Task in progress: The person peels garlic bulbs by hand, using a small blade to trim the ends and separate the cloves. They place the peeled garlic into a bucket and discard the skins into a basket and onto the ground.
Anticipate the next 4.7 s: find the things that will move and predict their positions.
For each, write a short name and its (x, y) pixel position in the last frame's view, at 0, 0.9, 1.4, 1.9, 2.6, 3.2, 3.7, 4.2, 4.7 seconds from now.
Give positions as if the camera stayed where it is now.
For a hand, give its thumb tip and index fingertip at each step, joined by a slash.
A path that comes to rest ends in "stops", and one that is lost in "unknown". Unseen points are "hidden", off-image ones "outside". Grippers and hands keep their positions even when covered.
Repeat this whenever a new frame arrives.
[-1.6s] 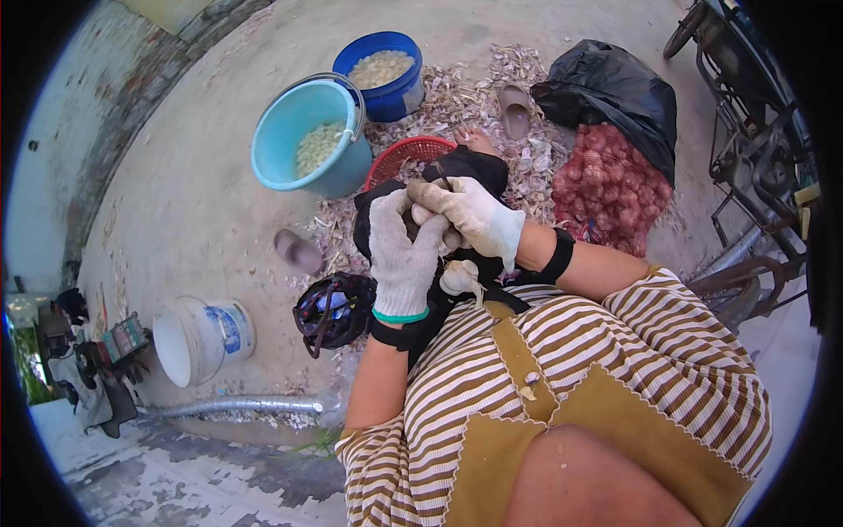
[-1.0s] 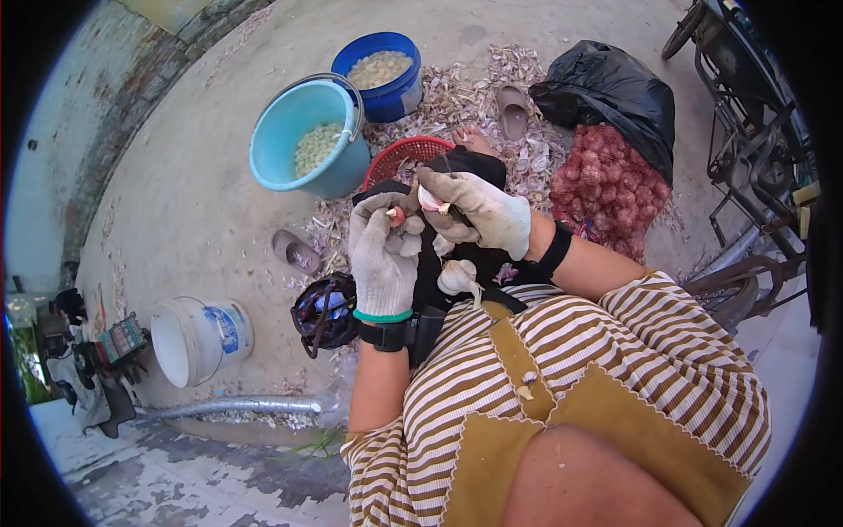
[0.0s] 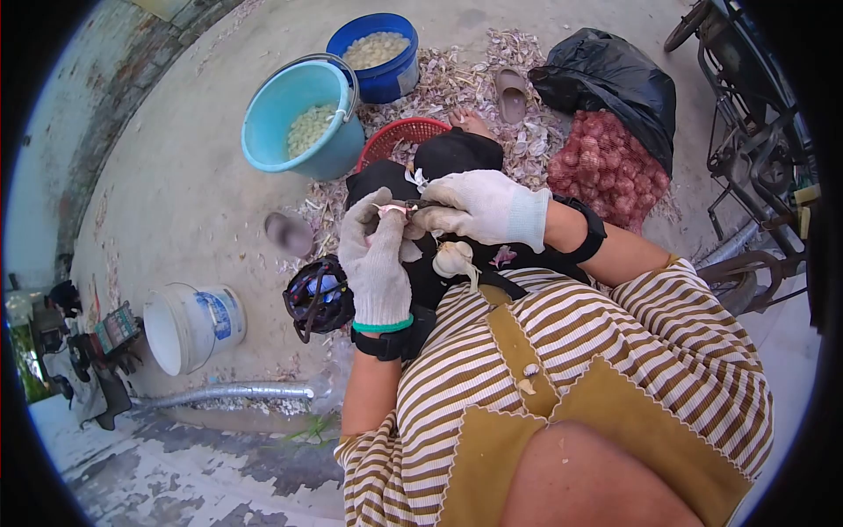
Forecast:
small dark blade: (421, 204) (430, 213) (433, 234) (436, 217) (439, 196) (464, 191) (435, 209) (425, 211) (431, 206)
pink-skinned garlic clove: (394, 209) (405, 219) (408, 234) (418, 207) (414, 206) (389, 217) (412, 224) (398, 206) (403, 206)
left hand: (391, 210)/(382, 195) (400, 219)/(392, 201) (388, 212)/(406, 200) (411, 217)/(415, 190) (416, 213)/(410, 185) (385, 226)/(383, 194) (409, 241)/(404, 204) (402, 209)/(391, 187) (407, 209)/(396, 181)
right hand: (424, 221)/(433, 213) (443, 228)/(448, 212) (451, 243)/(443, 235) (440, 224)/(430, 228) (455, 216)/(471, 199) (470, 205)/(480, 199) (454, 225)/(451, 216) (444, 222)/(440, 205) (444, 221)/(459, 205)

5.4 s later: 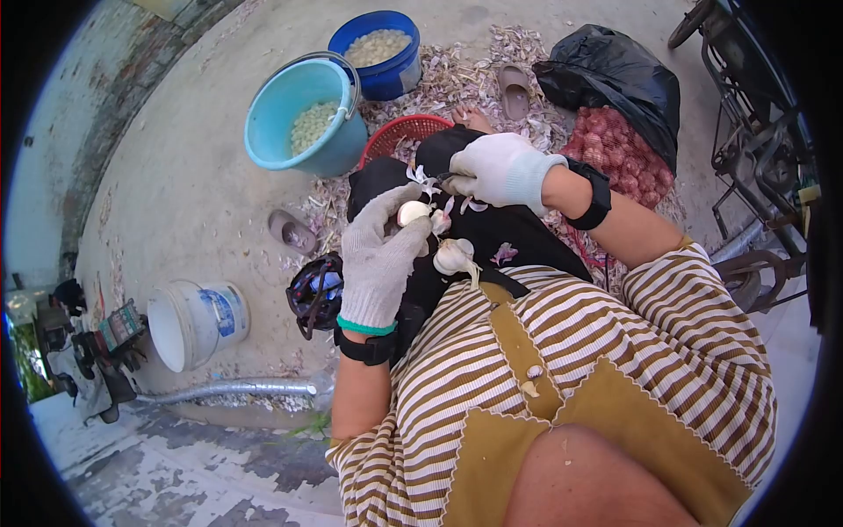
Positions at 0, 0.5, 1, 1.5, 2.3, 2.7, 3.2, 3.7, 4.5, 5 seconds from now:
small dark blade: (445, 178) (429, 203) (423, 192) (418, 175) (412, 148) (396, 169) (433, 154) (420, 161) (432, 176) (425, 190)
pink-skinned garlic clove: hidden hidden (412, 256) (402, 252) (340, 159) (376, 176) (380, 182) (394, 176) (391, 188) (402, 195)
left hand: (425, 218)/(417, 193) (410, 223)/(405, 198) (411, 222)/(403, 185) (395, 210)/(399, 187) (320, 132)/(311, 116) (361, 151)/(337, 126) (355, 148)/(340, 129) (363, 153)/(352, 132) (382, 193)/(376, 165) (408, 204)/(392, 172)
right hand: (453, 188)/(466, 179) (441, 212)/(447, 202) (436, 203)/(436, 195) (450, 123)/(450, 150) (403, 157)/(411, 170) (410, 182)/(411, 161) (429, 175)/(428, 160) (405, 176)/(418, 185) (419, 187)/(432, 201) (429, 208)/(440, 199)

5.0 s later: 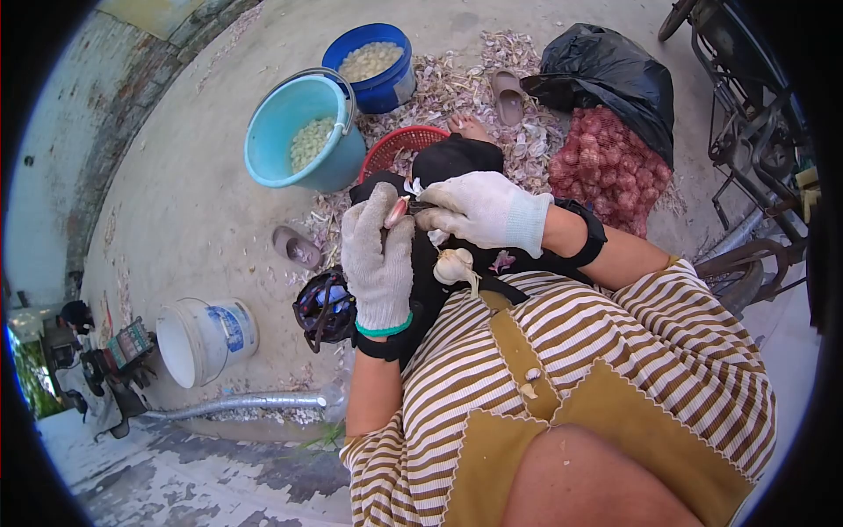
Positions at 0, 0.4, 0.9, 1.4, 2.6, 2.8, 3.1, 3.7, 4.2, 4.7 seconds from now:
small dark blade: (419, 206) (426, 205) (428, 208) (424, 214) (438, 242) (440, 231) (442, 216) (446, 190) (423, 211) (420, 215)
pink-skinned garlic clove: (396, 212) (407, 215) (404, 221) (401, 226) (417, 242) (413, 231) (389, 200) (385, 205) (397, 211) (404, 249)
left hand: (403, 220)/(386, 190) (402, 225)/(396, 190) (414, 235)/(407, 199) (416, 238)/(398, 211) (389, 233)/(420, 213) (390, 223)/(406, 205) (375, 198)/(384, 188) (372, 200)/(376, 186) (388, 210)/(387, 196) (385, 238)/(403, 223)
right hand: (424, 223)/(435, 213) (429, 226)/(447, 214) (443, 224)/(446, 214) (433, 228)/(448, 218) (450, 250)/(458, 271) (451, 253)/(452, 258) (448, 291)/(450, 279) (455, 210)/(445, 187) (442, 220)/(437, 195) (440, 229)/(443, 221)

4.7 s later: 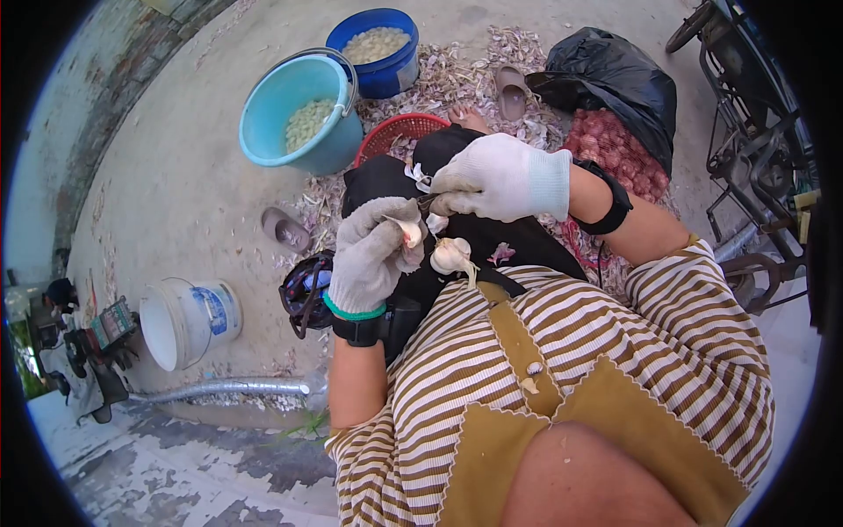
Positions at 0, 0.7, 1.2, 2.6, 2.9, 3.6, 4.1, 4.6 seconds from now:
small dark blade: (427, 199) (422, 169) (419, 204) (420, 217) (420, 215) (423, 167) (415, 145) (418, 134)
pink-skinned garlic clove: (408, 233) (400, 209) (400, 212) hidden hidden (399, 204) (385, 197) (370, 190)
left hand: (389, 220)/(409, 205) (385, 201)/(402, 185) (384, 192)/(398, 196) (403, 197)/(409, 205) (405, 197)/(411, 203) (375, 195)/(390, 185) (397, 181)/(388, 170) (376, 195)/(365, 169)
right hand: (447, 214)/(449, 206) (428, 184)/(434, 183) (440, 216)/(451, 198) (450, 219)/(457, 204) (456, 213)/(459, 201) (428, 171)/(430, 189) (401, 168)/(402, 172) (413, 141)/(406, 169)

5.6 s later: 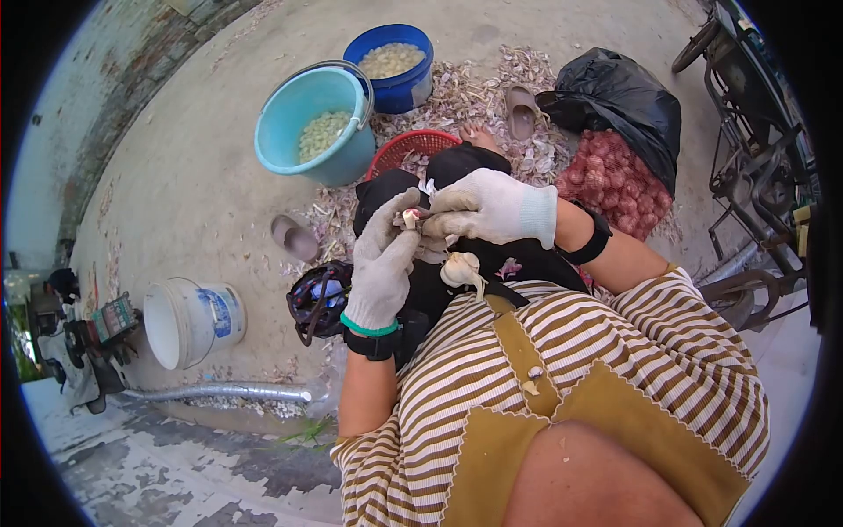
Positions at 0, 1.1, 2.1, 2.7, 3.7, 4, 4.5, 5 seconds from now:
small dark blade: (425, 211) (426, 202) hidden (503, 153) (554, 181) (542, 176) (466, 201) hidden
white garlic bulb with stem: (460, 269) (460, 269) (460, 269) (460, 269) (466, 272) (400, 202) (441, 231) (449, 241)
pink-skinned garlic clove: (411, 217) (388, 204) (398, 213) (329, 177) hidden hidden hidden hidden
left hand: (412, 234)/(409, 196) (383, 204)/(379, 191) (392, 206)/(405, 198) (307, 166)/(339, 157) (473, 276)/(470, 253) (364, 188)/(402, 182) (419, 207)/(447, 211) (421, 210)/(436, 210)
right hand: (437, 229)/(437, 223) (440, 221)/(447, 214) (421, 218)/(432, 215) (499, 144)/(501, 165) (548, 183)/(549, 186) (551, 167)/(538, 183) (449, 224)/(456, 200) (460, 181)/(457, 214)

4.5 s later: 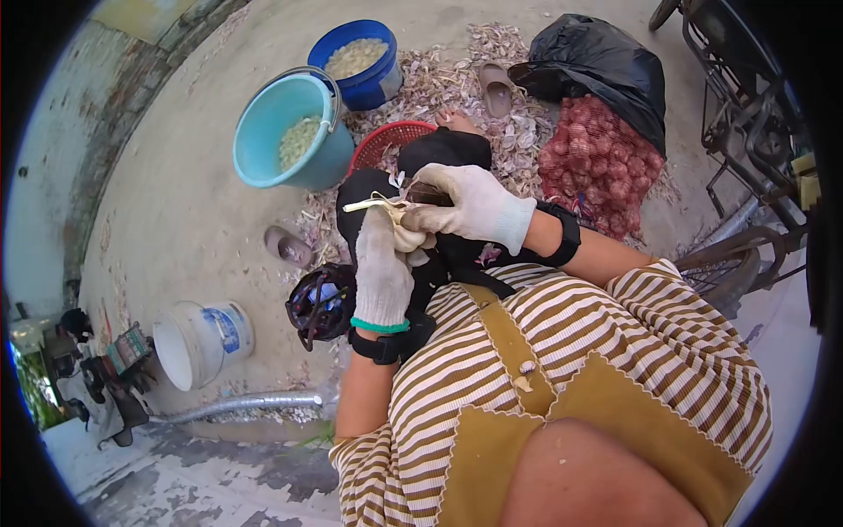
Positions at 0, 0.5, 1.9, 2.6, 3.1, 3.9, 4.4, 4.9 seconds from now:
small dark blade: (425, 194) hidden (438, 173) (428, 164) (421, 167) (388, 147) (415, 206) (413, 217)
white garlic bulb with stem: (406, 228) (415, 237) (438, 253) stops
plump pink garlic clove: hidden hidden hidden (408, 197) (403, 197) (404, 170) (453, 267) (453, 267)
slim whitish garlic clove: hidden hidden hidden hidden (396, 208) (377, 210) (379, 222) (400, 227)
left hand: (377, 208)/(408, 207) (378, 211)/(397, 208) (432, 213)/(407, 194) (423, 211)/(407, 210) (409, 211)/(394, 197) (381, 206)/(381, 191) (371, 222)/(375, 206) (385, 227)/(390, 214)
right hand: (408, 221)/(418, 193) (415, 175)/(418, 209) (410, 195)/(425, 201) (405, 177)/(408, 195) (396, 179)/(400, 200) (404, 136)/(410, 178) (415, 231)/(429, 216) (427, 237)/(419, 213)

